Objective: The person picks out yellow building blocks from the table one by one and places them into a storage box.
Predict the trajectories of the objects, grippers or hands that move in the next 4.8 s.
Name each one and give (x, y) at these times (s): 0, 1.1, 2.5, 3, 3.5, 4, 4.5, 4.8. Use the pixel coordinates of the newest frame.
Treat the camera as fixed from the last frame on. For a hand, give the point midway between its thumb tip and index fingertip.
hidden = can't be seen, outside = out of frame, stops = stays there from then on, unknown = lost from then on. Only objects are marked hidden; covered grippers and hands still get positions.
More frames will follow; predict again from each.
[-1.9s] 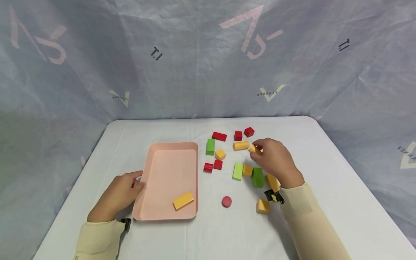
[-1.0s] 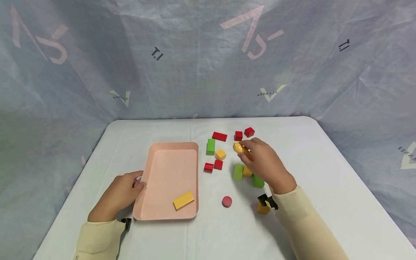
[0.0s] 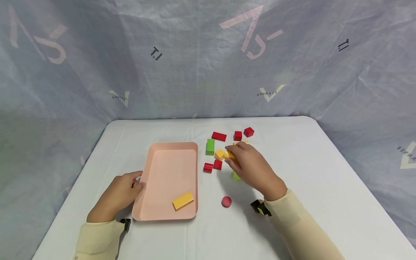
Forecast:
yellow cylinder block: (231, 155) (214, 168) (200, 181) (193, 191) (186, 198) (184, 201) stops
right hand: (227, 157) (209, 170) (198, 184) (192, 193) (184, 201) (182, 206) (185, 208) (186, 208)

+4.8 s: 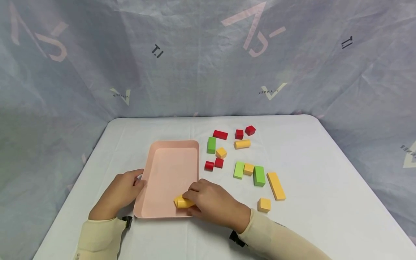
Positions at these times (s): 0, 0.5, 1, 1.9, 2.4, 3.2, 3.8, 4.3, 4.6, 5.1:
yellow cylinder block: (185, 202) (186, 203) (184, 207) (182, 211) stops
right hand: (187, 207) (188, 207) (189, 207) (189, 204) (190, 201) (196, 190) (201, 181) (205, 176) (208, 174) (214, 166)

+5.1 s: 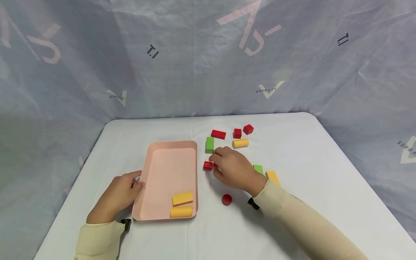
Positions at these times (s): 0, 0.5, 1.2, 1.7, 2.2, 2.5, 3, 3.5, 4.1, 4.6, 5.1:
right hand: (213, 166) (215, 162) (224, 153) (228, 151) (231, 149) (233, 148) (238, 145) (238, 143) (239, 144) (239, 145) (239, 148)

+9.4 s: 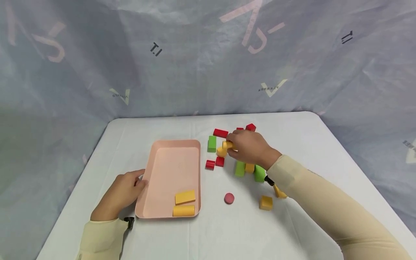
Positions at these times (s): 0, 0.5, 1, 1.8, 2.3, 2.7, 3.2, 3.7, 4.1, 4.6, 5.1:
yellow cylinder block: (230, 145) (227, 148) (224, 151) (218, 155) (211, 156) (208, 158) (206, 160) (205, 162) (204, 163) (201, 166) (194, 171)
right hand: (229, 150) (227, 153) (222, 157) (217, 161) (210, 162) (207, 163) (207, 164) (205, 166) (203, 167) (202, 168) (195, 173)

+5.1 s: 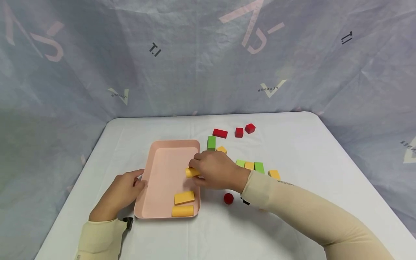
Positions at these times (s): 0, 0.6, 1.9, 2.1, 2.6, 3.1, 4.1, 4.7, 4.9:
yellow cylinder block: (194, 172) (189, 177) (185, 184) (185, 184) (186, 185) stops
right hand: (195, 174) (187, 182) (187, 186) (187, 187) (189, 188) stops

